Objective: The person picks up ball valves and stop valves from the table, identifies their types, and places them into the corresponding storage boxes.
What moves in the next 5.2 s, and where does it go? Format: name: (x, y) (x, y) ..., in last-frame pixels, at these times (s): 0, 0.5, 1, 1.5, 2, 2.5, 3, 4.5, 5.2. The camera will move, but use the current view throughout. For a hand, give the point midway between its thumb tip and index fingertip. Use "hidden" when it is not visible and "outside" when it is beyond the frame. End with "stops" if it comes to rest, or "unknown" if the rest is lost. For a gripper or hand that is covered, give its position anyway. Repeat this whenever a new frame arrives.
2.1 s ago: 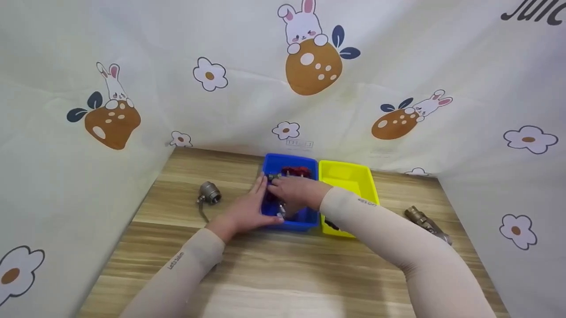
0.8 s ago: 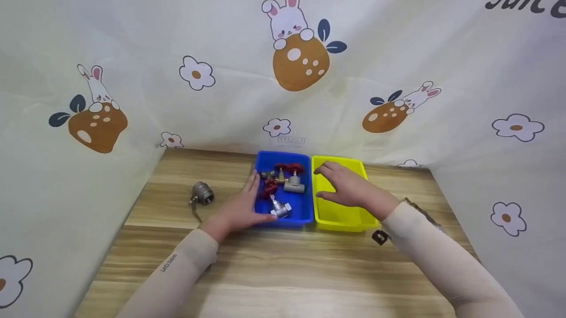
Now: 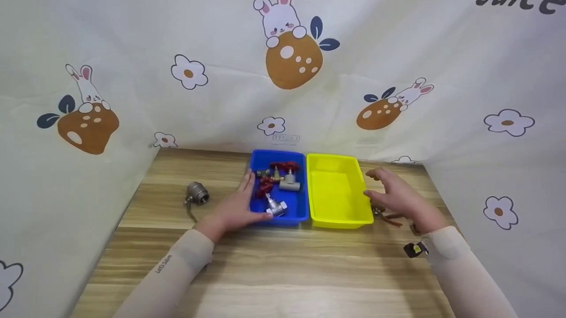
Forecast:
small brass ball valve with red lever: (378, 211) (378, 211) (378, 211) (379, 206) (378, 207) (379, 206) (382, 203) (378, 179) (368, 174)
right hand: (361, 186) (378, 194) (376, 204) (371, 208) (368, 208) (366, 207) (372, 204) (365, 179) (355, 176)

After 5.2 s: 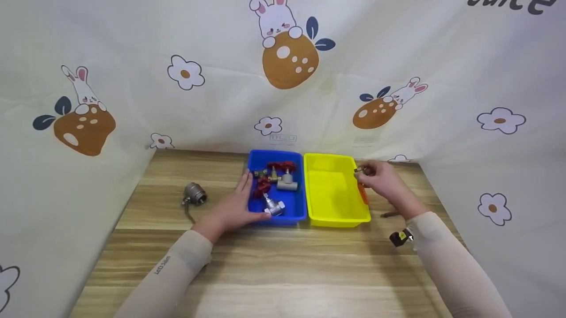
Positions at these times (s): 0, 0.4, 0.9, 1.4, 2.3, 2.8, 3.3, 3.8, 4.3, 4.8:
small brass ball valve with red lever: (364, 172) (360, 169) (356, 166) (352, 163) (342, 159) (336, 158) (331, 159) (327, 160) (323, 163) (320, 168)
right hand: (351, 175) (348, 173) (345, 170) (340, 167) (332, 163) (326, 162) (323, 162) (319, 163) (316, 166) (314, 168)

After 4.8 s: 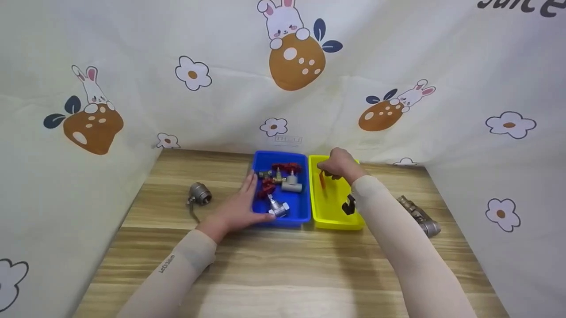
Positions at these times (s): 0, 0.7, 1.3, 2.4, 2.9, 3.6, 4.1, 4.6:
right hand: (319, 170) (316, 176) (316, 180) (313, 179) (314, 178) (325, 171) (343, 168) (370, 171)

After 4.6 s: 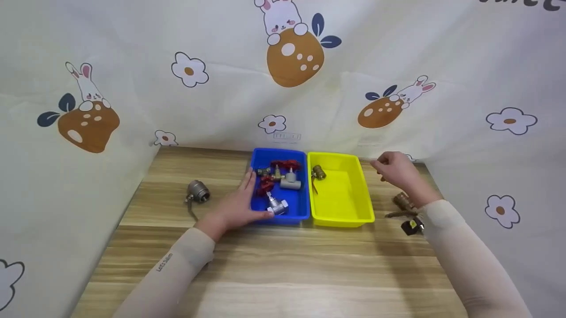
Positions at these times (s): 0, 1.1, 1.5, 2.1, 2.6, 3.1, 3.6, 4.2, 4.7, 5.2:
larger brass ball valve with dark lever: (402, 201) (402, 201) (401, 201) (401, 200) (400, 199) (398, 197) (391, 194) (387, 188) (383, 180) (377, 177)
right hand: (369, 168) (396, 191) (396, 198) (397, 203) (396, 202) (391, 199) (383, 197) (380, 190) (376, 185) (370, 182)

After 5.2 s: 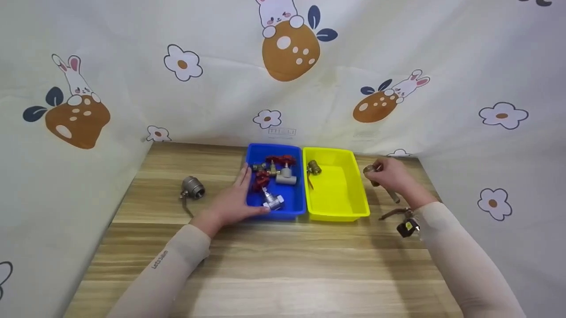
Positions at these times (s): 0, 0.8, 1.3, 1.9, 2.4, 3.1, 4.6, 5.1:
larger brass ball valve with dark lever: (372, 171) (354, 168) (342, 164) (333, 162) (332, 158) (332, 157) (326, 163) (326, 165)
right hand: (365, 176) (347, 173) (334, 170) (326, 169) (324, 164) (324, 161) (321, 167) (321, 168)

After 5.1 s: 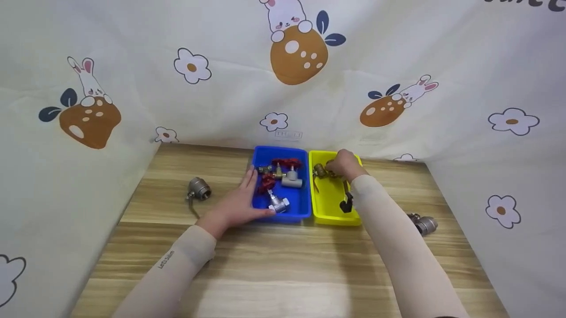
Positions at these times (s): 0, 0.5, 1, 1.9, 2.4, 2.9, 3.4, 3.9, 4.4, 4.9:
right hand: (327, 171) (329, 172) (328, 172) (332, 167) (340, 167) (370, 172) (395, 188) (398, 208) (405, 229) (413, 228)

